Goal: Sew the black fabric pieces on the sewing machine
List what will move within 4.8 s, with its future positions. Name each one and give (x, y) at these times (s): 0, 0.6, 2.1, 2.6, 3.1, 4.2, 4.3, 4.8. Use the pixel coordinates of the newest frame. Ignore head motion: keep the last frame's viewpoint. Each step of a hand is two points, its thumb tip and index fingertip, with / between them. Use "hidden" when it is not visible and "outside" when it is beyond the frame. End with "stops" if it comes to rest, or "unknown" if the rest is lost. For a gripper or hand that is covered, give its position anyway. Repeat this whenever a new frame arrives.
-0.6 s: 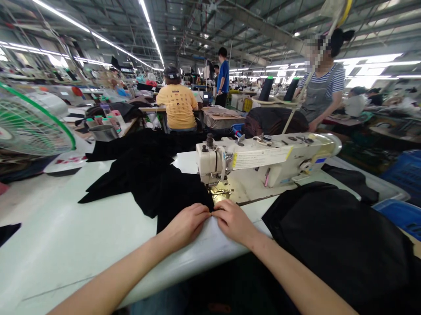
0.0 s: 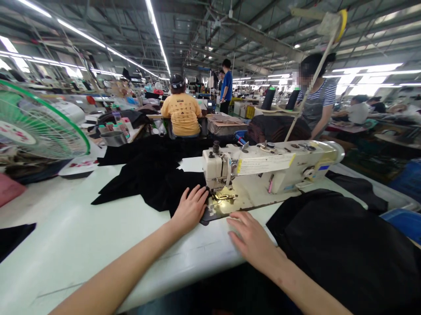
black fabric piece: (185, 189) (155, 187) (161, 192) stops
black fabric piece: (339, 245) (317, 224) (300, 241) (271, 161) (219, 265) (215, 230) (218, 226) (223, 226)
left hand: (205, 203)/(210, 193) (173, 210)/(174, 195) (242, 223)/(237, 215) unknown
right hand: (232, 229)/(225, 222) (299, 236)/(300, 242) (280, 217)/(271, 201) (381, 179)/(364, 182) (260, 267)/(258, 277) (258, 212)/(254, 211) (260, 210)/(255, 208) (267, 206)/(262, 201)

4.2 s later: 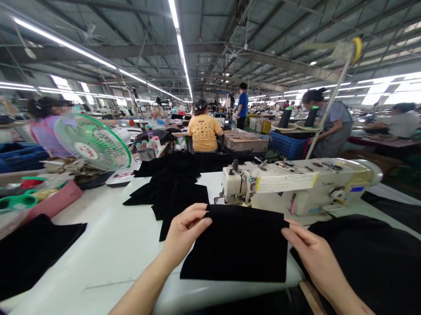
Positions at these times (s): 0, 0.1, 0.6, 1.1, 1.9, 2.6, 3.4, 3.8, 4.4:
black fabric piece: (237, 244) (240, 241) (246, 241) (247, 245) (235, 240) (206, 244) (210, 266) (209, 260) (213, 227)
left hand: (212, 218)/(213, 221) (210, 216)/(214, 219) (209, 215)/(206, 213) (208, 215)/(206, 220) (210, 216)/(196, 217) (189, 204)/(175, 210) (228, 214)/(227, 211) (230, 210)/(229, 207) (233, 259)/(244, 257)
right hand: (280, 232)/(276, 231) (282, 230)/(277, 227) (290, 226)/(285, 221) (289, 228)/(290, 223) (284, 225)/(284, 226) (273, 285)/(273, 275) (257, 284)/(251, 290) (256, 282)/(247, 285) (249, 261)/(239, 257)

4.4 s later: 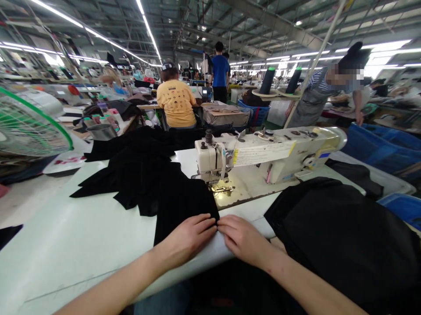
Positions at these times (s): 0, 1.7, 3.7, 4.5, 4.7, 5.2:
black fabric piece: (187, 208) (151, 189) stops
black fabric piece: (335, 232) (324, 216) (216, 251) (227, 282) (225, 265) (216, 238)
left hand: (209, 236)/(219, 232) (180, 200)/(185, 195) (173, 269)/(175, 277) outside/(190, 288) (186, 277)/(195, 273) (196, 208)/(193, 215)
right hand: (225, 235)/(214, 233) (310, 215)/(310, 219) (249, 243)/(259, 260) unknown

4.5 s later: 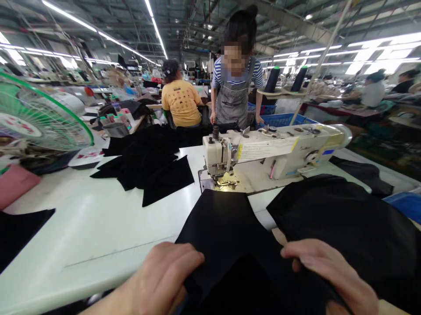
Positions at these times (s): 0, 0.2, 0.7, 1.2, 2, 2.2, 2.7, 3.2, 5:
black fabric piece: (230, 254) (229, 246) (220, 225) (218, 224) (219, 215) (218, 215) (219, 208) (193, 214) (193, 216)
left hand: (183, 269)/(200, 253) (195, 249)/(203, 247) (203, 197)/(200, 203) (203, 200)/(200, 195) (185, 188)/(183, 188) (185, 187)/(182, 188) (184, 189)/(172, 189) unknown

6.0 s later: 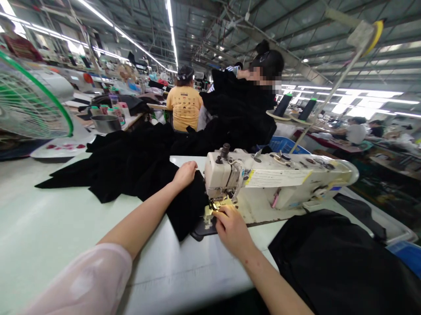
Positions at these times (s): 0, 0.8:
black fabric piece: (185, 201) (173, 214)
left hand: (201, 168)/(198, 167) (180, 169)/(183, 168)

